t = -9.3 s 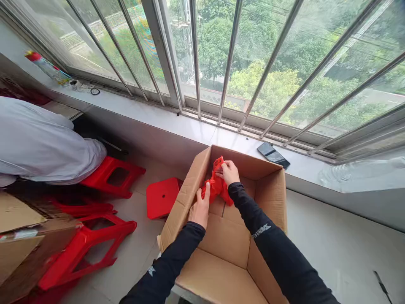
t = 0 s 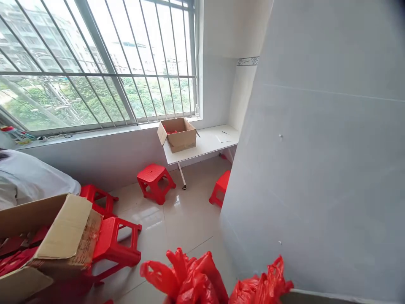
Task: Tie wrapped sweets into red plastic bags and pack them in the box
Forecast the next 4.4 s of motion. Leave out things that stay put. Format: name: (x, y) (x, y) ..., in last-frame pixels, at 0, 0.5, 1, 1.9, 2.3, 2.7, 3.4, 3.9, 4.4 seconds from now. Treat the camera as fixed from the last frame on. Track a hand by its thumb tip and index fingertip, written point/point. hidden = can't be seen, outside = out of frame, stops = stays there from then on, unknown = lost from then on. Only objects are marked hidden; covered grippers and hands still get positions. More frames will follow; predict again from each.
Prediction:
bunch of red plastic bags: hidden hidden (189, 150) (207, 134) (212, 134) (213, 130) (215, 125) stops
bunch of red plastic bags: hidden (193, 186) (211, 156) (222, 124) (222, 122) stops

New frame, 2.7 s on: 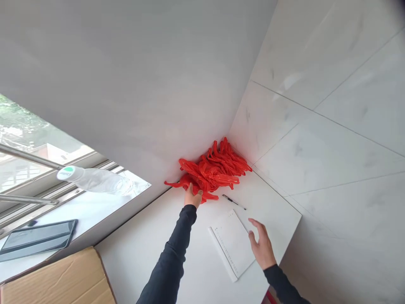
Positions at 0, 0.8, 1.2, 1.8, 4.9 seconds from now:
left hand: (197, 184)/(194, 182) outside unknown
right hand: (251, 231)/(249, 220) outside unknown

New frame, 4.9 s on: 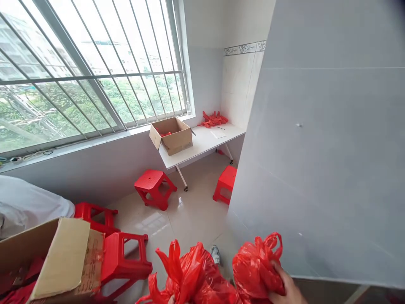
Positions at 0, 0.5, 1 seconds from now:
bunch of red plastic bags: (256, 269) (199, 168) (210, 138)
right hand: (269, 290)/(265, 265) (201, 167)/(202, 164) (210, 136)/(214, 137)

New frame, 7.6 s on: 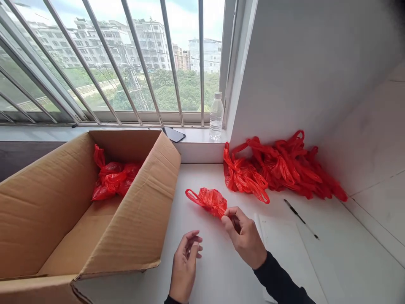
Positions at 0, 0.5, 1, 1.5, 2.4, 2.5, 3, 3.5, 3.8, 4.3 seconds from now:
single red plastic bag with wrapped sweets: (211, 201) (215, 262) (217, 269) (220, 270) (226, 274) (229, 271) (219, 283) (229, 292) (228, 285) (221, 282)
left hand: (198, 241)/(199, 233) (214, 275)/(215, 279) (194, 280)/(194, 260) (191, 271)/(195, 271) (212, 279)/(212, 270) (201, 277)/(205, 272) outside (214, 291)/(205, 285) (208, 284)/(208, 281) outside
right hand: (224, 219)/(225, 223) (233, 279)/(230, 254) (243, 273)/(243, 253) (250, 272)/(249, 272) (253, 270)/(252, 259) (270, 259)/(267, 256) (237, 291)/(232, 296) unknown

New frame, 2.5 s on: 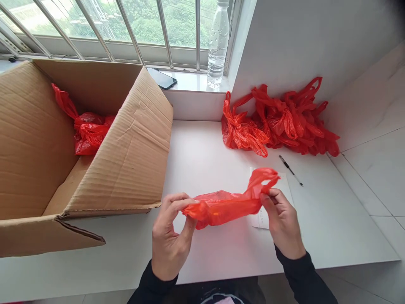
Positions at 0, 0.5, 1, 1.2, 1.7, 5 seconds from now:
single red plastic bag with wrapped sweets: (223, 207) (214, 216) (223, 221) (220, 217) (215, 215) (209, 265)
left hand: (196, 213)/(200, 208) (191, 237)/(194, 231) (209, 221)/(200, 218) (203, 217)/(203, 215) (182, 234)/(184, 250) (199, 239)/(205, 216)
right hand: (260, 197)/(257, 195) (229, 220)/(224, 224) unknown

